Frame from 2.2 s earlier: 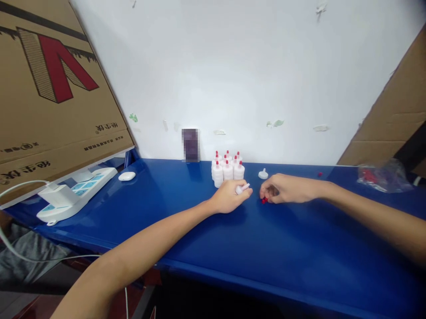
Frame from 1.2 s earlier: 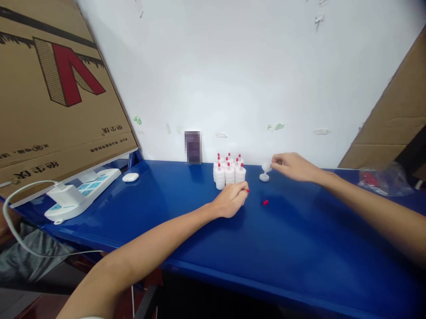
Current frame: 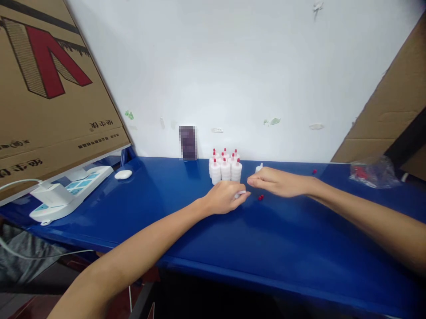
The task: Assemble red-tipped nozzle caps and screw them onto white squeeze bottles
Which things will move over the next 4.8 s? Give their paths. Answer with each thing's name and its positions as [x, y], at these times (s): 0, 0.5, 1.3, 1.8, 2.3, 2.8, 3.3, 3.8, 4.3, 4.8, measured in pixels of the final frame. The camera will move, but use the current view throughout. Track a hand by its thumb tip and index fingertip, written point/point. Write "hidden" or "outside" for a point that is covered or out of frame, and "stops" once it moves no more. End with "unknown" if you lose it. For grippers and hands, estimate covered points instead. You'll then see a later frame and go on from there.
white nozzle cap: [239, 195] [241, 197] [241, 195] [240, 192] [262, 161] [260, 168] stops
white nozzle cap: hidden hidden hidden hidden hidden hidden [238, 189] [242, 193] [244, 196] [245, 195]
small red tip: [252, 190] [261, 195] hidden hidden hidden hidden hidden hidden hidden hidden
left hand: [249, 195]/[240, 200] [247, 199]/[239, 203] [248, 198]/[247, 193] [248, 196]/[245, 185] [239, 188]/[236, 194] [245, 191]/[241, 192] [251, 190]/[248, 194] [252, 197]/[249, 193] [253, 200]/[252, 199] [251, 198]/[248, 199]
right hand: [248, 184]/[265, 188] [261, 195]/[272, 194] [254, 183]/[264, 189] [244, 193]/[257, 196] [267, 159]/[271, 164] [258, 160]/[263, 169] [245, 187]/[258, 187] [245, 190]/[256, 193] [247, 191]/[258, 198] [265, 185]/[277, 187]

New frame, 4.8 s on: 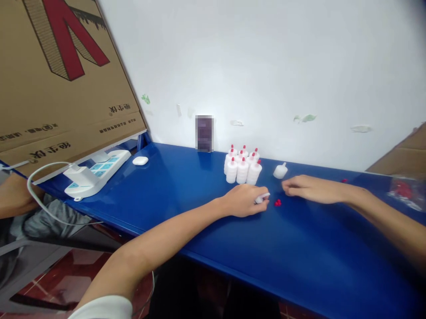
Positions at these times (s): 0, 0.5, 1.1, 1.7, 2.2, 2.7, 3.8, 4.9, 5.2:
white nozzle cap: [261, 198] [260, 199] [262, 199] [259, 196] [285, 162] [281, 168] hidden hidden hidden
white nozzle cap: hidden hidden hidden hidden hidden [266, 196] [283, 171] [283, 164] [283, 164]
left hand: [268, 204]/[264, 203] [269, 203]/[262, 204] [268, 205]/[266, 199] [265, 204]/[268, 188] [267, 192]/[263, 197] [268, 191]/[268, 190] [270, 197]/[254, 207] [270, 200]/[267, 200] [272, 201]/[276, 194]
right hand: [284, 192]/[298, 195] [289, 206]/[293, 208] [282, 194]/[291, 198] [264, 199]/[274, 205] [289, 161]/[296, 170] [283, 162]/[293, 169] [283, 174]/[268, 168] [297, 158]/[290, 154] [308, 157]/[300, 160]

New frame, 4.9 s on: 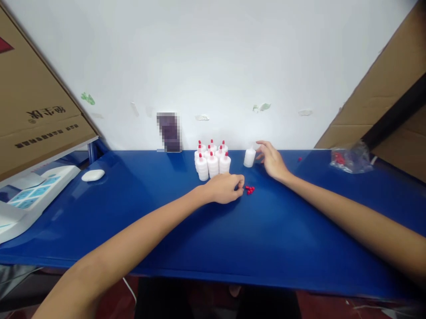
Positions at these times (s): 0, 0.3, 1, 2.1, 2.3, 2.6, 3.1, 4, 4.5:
left hand: [242, 191]/[240, 191] [245, 192]/[248, 184] [240, 188]/[244, 188] [246, 192]/[249, 190] [245, 191]/[247, 190] [245, 193]/[247, 191] [248, 193]/[249, 192] [241, 192]/[252, 182] [244, 192]/[251, 186]
right hand: [261, 146]/[255, 144] [269, 144]/[264, 148] [265, 146]/[260, 152] [261, 149]/[259, 156] [263, 150]/[260, 157] [264, 155]/[260, 163] [263, 158]/[260, 164] [261, 160]/[260, 162] [261, 162]/[259, 163]

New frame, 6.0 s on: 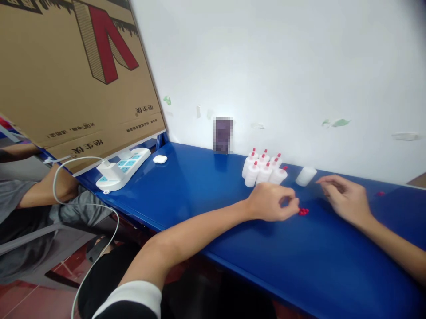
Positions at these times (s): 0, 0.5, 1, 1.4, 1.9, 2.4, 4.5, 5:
stack of red-tipped white nozzle caps: [278, 176] [279, 176] [279, 177] [281, 180] [287, 192] [286, 193] [285, 201] [287, 194]
white nozzle cap: hidden hidden hidden hidden hidden hidden [292, 197] [321, 185]
left hand: [296, 202]/[291, 206] [281, 180]/[272, 160] [284, 183]/[277, 169] [290, 186]/[280, 170] [293, 198]/[287, 181] [295, 200]/[293, 194] [303, 208]/[297, 198] [292, 193]/[291, 196]
right hand: [321, 183]/[317, 184] [319, 186]/[315, 186] [318, 187]/[315, 186] [316, 187]/[312, 187] stops

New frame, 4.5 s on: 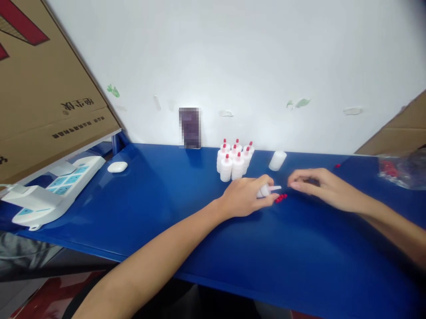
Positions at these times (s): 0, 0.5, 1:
white nozzle cap: [268, 190] [292, 170] [288, 167]
left hand: [279, 198]/[272, 188] [267, 185]/[267, 187] [278, 199]/[270, 192]

